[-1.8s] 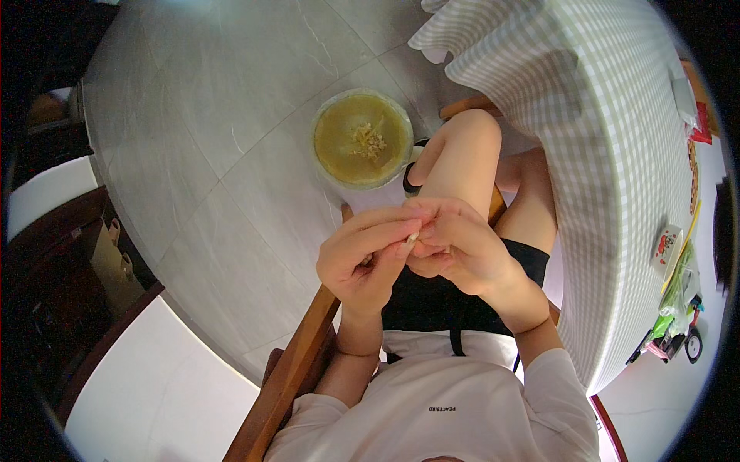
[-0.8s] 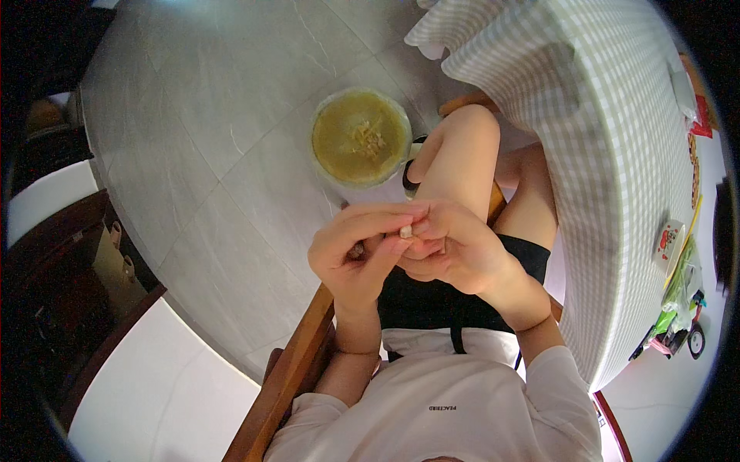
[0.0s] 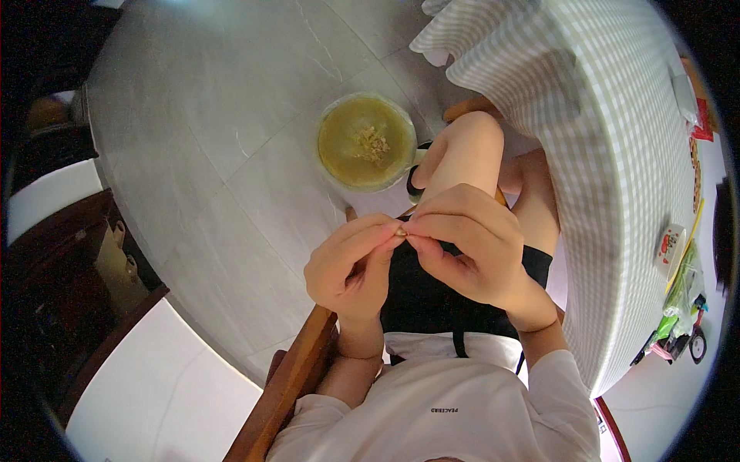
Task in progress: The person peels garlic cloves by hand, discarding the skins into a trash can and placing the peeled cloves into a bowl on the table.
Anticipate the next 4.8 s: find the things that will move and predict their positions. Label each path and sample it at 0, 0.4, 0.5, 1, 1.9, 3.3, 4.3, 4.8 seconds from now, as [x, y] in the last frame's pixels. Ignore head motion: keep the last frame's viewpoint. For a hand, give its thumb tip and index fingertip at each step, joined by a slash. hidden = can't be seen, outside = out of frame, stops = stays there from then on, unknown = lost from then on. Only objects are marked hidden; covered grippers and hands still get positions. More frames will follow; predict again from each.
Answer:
small pale garlic clove: [401, 232] [407, 234] [402, 234] [409, 245] [411, 240] [411, 252] [421, 265] [412, 248]
brownish garlic clove: hidden hidden hidden hidden hidden [356, 278] [368, 272] [370, 263]
left hand: [394, 231]/[388, 224] [395, 234]/[391, 228] [393, 233]/[388, 228] [396, 246]/[392, 239] [395, 241]/[391, 234] [404, 254]/[395, 244] [421, 263]/[414, 250] [402, 254]/[412, 239]
right hand: [417, 239]/[419, 225] [421, 237]/[421, 226] [421, 239]/[420, 228] [424, 255]/[427, 238] [419, 248]/[424, 233] [415, 265]/[421, 237] [420, 263]/[435, 256] [413, 247]/[425, 250]

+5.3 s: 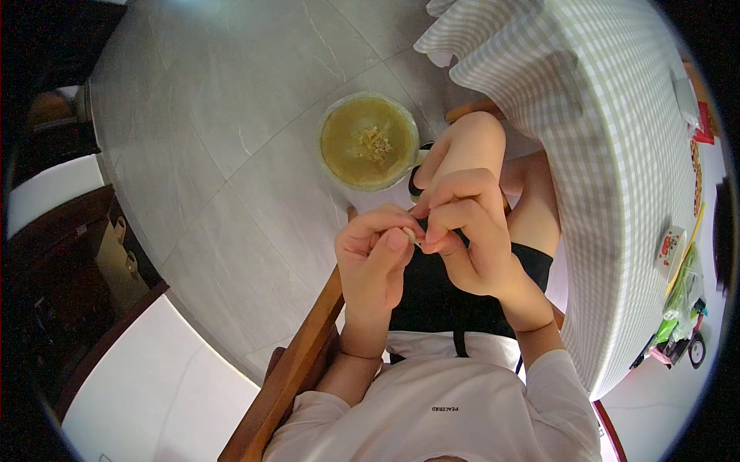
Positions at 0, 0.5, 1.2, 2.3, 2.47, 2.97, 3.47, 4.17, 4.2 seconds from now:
small pale garlic clove: [410, 236] [408, 225] [404, 227] [415, 221] [416, 216] [413, 210] [407, 209] stops
brownish garlic clove: [372, 260] [370, 262] [363, 258] hidden hidden hidden [342, 247] [352, 246] [351, 246]
left hand: [394, 236]/[407, 223] [396, 225]/[397, 210] [394, 221]/[397, 213] [400, 217]/[400, 215] [399, 214]/[403, 213] [398, 212]/[402, 215] [367, 205]/[362, 196] [393, 208]/[387, 200] [393, 208]/[387, 200]
right hand: [421, 237]/[428, 229] [406, 242]/[413, 226] [408, 240]/[415, 227] [426, 235]/[439, 233] [428, 236]/[441, 230] [419, 223]/[427, 226] [412, 221]/[414, 220] [414, 225]/[422, 220] [414, 226]/[422, 221]

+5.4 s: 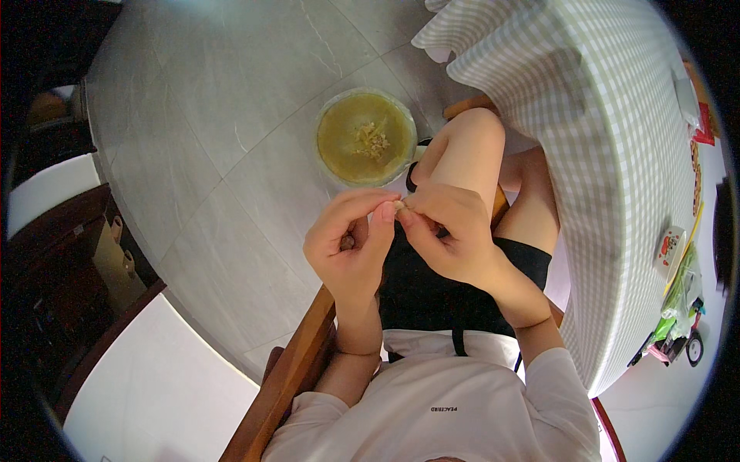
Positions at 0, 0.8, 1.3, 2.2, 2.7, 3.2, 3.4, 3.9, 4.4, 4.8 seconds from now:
small pale garlic clove: [399, 206] [399, 208] [401, 211] [402, 205] [400, 204] [407, 202] [411, 216] [417, 229] [407, 215] [411, 225]
left hand: [388, 203]/[386, 196] [387, 206]/[386, 198] [388, 209]/[391, 203] [379, 205]/[382, 196] [387, 204]/[385, 197] [379, 208]/[374, 202] [382, 211]/[372, 204] [404, 225]/[403, 223] [399, 218]/[399, 219] [403, 218]/[401, 210]
right hand: [405, 217]/[407, 214] [405, 219]/[410, 216] [405, 223]/[411, 217] [404, 218]/[396, 213] [407, 214]/[406, 203] [410, 216]/[400, 218] [418, 225]/[416, 233] [425, 236]/[433, 246] [419, 222]/[416, 235] [431, 210]/[445, 242]

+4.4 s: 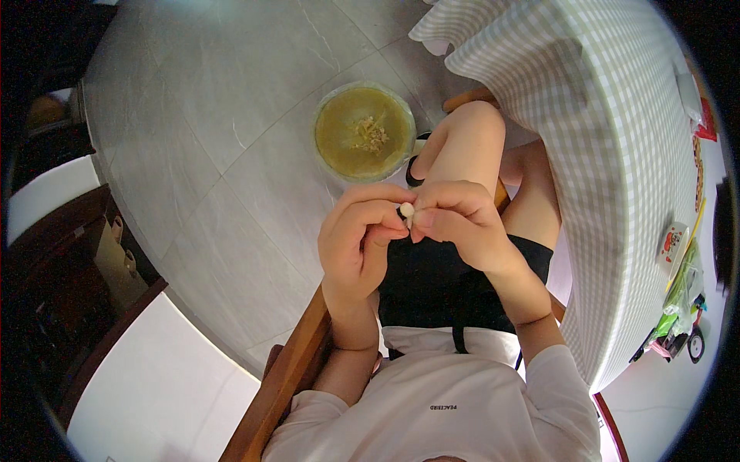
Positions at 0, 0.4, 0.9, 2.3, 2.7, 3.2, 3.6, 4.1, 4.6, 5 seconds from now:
small pale garlic clove: [407, 210] [411, 221] [405, 208] [429, 260] [412, 257] [409, 241] [401, 232] [394, 221] [361, 220] [368, 220]
left hand: [399, 214]/[399, 215] [403, 213]/[401, 205] [393, 205]/[391, 196] [430, 262]/[414, 261] [407, 254]/[403, 246] [396, 239]/[400, 231] [387, 227]/[388, 220] [384, 220]/[387, 210] [346, 216]/[359, 214] [351, 219]/[361, 211]
right hand: [420, 218]/[416, 231] [432, 205]/[446, 238] [411, 215]/[420, 201] [436, 251]/[445, 247] [426, 262]/[432, 248] [414, 233]/[420, 229] [413, 218]/[405, 228] [410, 213]/[402, 218] [411, 202]/[401, 208] [360, 130]/[364, 125]

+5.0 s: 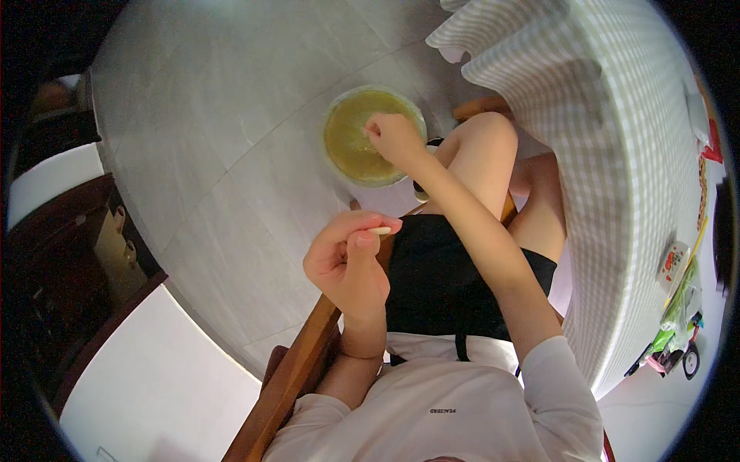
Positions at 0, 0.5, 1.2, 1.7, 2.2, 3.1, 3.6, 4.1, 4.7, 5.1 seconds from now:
small pale garlic clove: [380, 231] [393, 245] [425, 263] [407, 249] [404, 246] [387, 161] hidden hidden hidden hidden
brownish garlic clove: hidden [352, 260] [377, 268] hidden hidden hidden hidden hidden [410, 175] [394, 171]
left hand: [364, 229]/[373, 221] [380, 242]/[383, 236] [416, 267]/[417, 247] [404, 240]/[404, 233] [391, 238]/[401, 233] [379, 165]/[383, 163] [362, 165]/[367, 138] [358, 172]/[359, 155] [399, 183]/[398, 169] [384, 178]/[386, 167]
right hand: [369, 134]/[373, 130] [410, 177]/[390, 175] [443, 245]/[417, 274] [418, 263]/[427, 253] [427, 261]/[437, 251] [397, 165]/[390, 154] [642, 261]/[648, 250] [672, 265]/[675, 261] [414, 196]/[418, 182] [401, 186]/[404, 174]

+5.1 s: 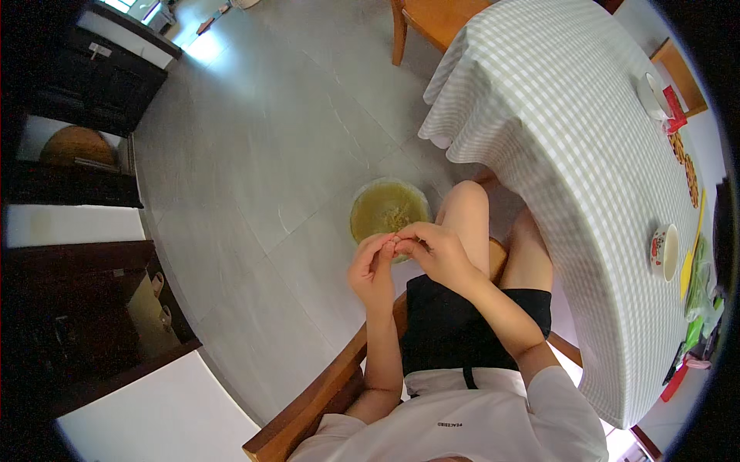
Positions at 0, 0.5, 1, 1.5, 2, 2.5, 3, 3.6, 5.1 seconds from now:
brownish garlic clove: [394, 238] [401, 231] [389, 233] [407, 225] [413, 225] [408, 231] [406, 236] [404, 238] [410, 228]
left hand: [388, 244]/[389, 237] [396, 240]/[398, 231] [378, 235]/[383, 230] [386, 229]/[384, 224] [403, 229]/[403, 222] [401, 237]/[399, 231] [393, 240]/[390, 237] [399, 241]/[395, 239] [381, 217]/[377, 210]
right hand: [400, 247]/[402, 239] [410, 236]/[411, 232] [398, 237]/[395, 230] [411, 230]/[406, 225] [418, 234]/[417, 225] [417, 237]/[416, 228] [411, 244]/[407, 237] [416, 241]/[410, 231] [414, 234]/[408, 230]

